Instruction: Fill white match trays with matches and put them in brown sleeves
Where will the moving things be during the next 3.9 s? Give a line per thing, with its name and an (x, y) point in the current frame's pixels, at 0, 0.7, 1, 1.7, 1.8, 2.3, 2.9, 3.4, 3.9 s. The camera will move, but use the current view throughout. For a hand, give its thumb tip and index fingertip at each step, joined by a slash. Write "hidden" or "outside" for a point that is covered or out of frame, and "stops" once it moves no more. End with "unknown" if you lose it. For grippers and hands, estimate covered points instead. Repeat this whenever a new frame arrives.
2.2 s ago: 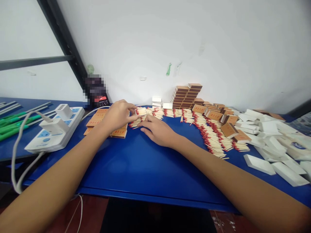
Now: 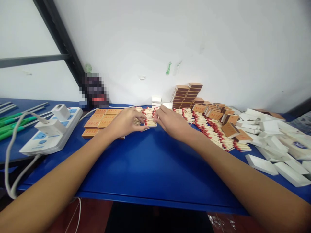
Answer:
white match tray: (150, 123) (149, 121) (150, 122) (153, 124) (153, 124) (155, 125) (159, 128) (160, 129) (162, 129)
brown matchbox sleeve: (230, 130) hidden hidden (231, 127) (231, 128) (182, 131) (175, 127) (176, 127) (173, 127)
left hand: (149, 128)/(146, 122) (147, 126)/(145, 121) (148, 127)/(146, 123) (149, 128)/(148, 122) (149, 128)/(148, 123) (152, 130)/(152, 124) (156, 134)/(156, 127) (158, 132)/(157, 128) (160, 134)/(160, 128)
right hand: (155, 119)/(156, 118) (175, 99)/(176, 103) (187, 84)/(187, 85) (222, 121)/(240, 124) (224, 125)/(243, 128) (177, 131)/(173, 129) (174, 136)/(171, 127) (174, 136)/(171, 128) (170, 137)/(167, 127)

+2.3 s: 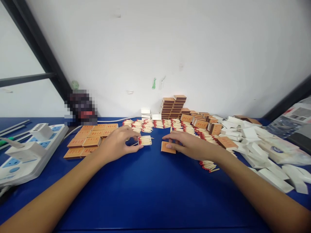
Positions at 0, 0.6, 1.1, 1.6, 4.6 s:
white match tray: (145, 140) (148, 144) (149, 145) (151, 145) hidden
brown matchbox sleeve: (168, 148) (161, 144) (162, 144) (159, 144) hidden
left hand: (142, 145)/(141, 139) (145, 150)/(145, 142) (146, 149)/(146, 143) (149, 151)/(148, 143) (142, 110)/(143, 112)
right hand: (166, 146)/(163, 143) (163, 151)/(160, 141) (163, 151)/(160, 142) (159, 153)/(156, 142) unknown

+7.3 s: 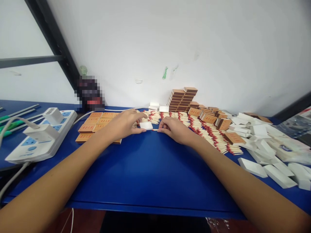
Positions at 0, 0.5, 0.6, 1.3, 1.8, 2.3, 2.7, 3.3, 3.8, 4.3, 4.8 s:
white match tray: (146, 126) (146, 130) (146, 129) (151, 134) (148, 132) stops
left hand: (144, 130)/(146, 119) (144, 133)/(145, 122) (144, 134)/(146, 124) (149, 138)/(152, 127) (146, 138)/(148, 126) (146, 136)/(149, 123) (145, 136)/(151, 120) stops
right hand: (158, 130)/(161, 131) (160, 130)/(162, 131) (161, 130)/(163, 131) (155, 131)/(158, 133) (156, 125)/(158, 127) (159, 124)/(159, 126) (153, 130)/(154, 132) (158, 124)/(158, 126) (153, 125)/(156, 127) (154, 130)/(155, 131) (156, 124)/(156, 125)

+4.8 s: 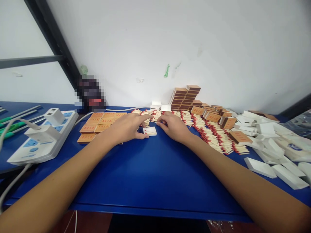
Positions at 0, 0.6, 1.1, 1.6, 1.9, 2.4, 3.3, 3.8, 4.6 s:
right hand: (159, 123)/(158, 124) (161, 123)/(161, 124) (160, 123)/(161, 124) (160, 125)/(161, 126) (160, 125)/(162, 127) (155, 129)/(156, 129) (159, 123)/(158, 124) (160, 124)/(160, 125) (155, 126)/(156, 127)

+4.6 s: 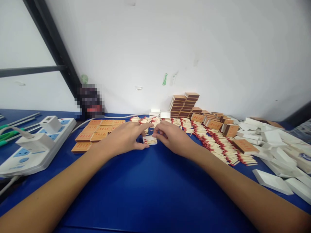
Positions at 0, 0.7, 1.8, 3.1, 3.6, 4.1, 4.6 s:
white match tray: (150, 140) (149, 139) (149, 138) (135, 123) (138, 128) (147, 134) (136, 120)
left hand: (146, 145)/(152, 126) (146, 144)/(152, 126) (147, 144)/(152, 126) (132, 127)/(135, 109) (135, 132)/(139, 114) (145, 139)/(149, 120) (134, 124)/(135, 107)
right hand: (154, 135)/(155, 136) (157, 131)/(154, 129) (159, 131)/(160, 133) (149, 135)/(147, 137) (151, 136)/(151, 138) (154, 132)/(154, 133) (143, 141)/(137, 138)

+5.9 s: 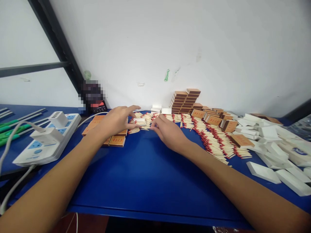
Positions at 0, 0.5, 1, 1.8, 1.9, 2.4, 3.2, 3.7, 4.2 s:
white match tray: (139, 122) (148, 130) (139, 118) (138, 117) (138, 117) (143, 123) (138, 117) (141, 122) (150, 131)
left hand: (137, 126)/(140, 109) (146, 133)/(150, 114) (138, 121)/(139, 105) (136, 120)/(138, 105) (136, 120)/(138, 105) (140, 127)/(143, 110) (138, 121)/(139, 106) (138, 126)/(142, 109) (148, 134)/(152, 116)
right hand: (151, 127)/(152, 129) (153, 126)/(152, 129) (148, 126)/(145, 127) (142, 135)/(139, 136) (142, 136)/(141, 137) (152, 124)/(151, 126) (148, 130)/(147, 132) (155, 129)/(155, 131) (154, 127)/(153, 128)

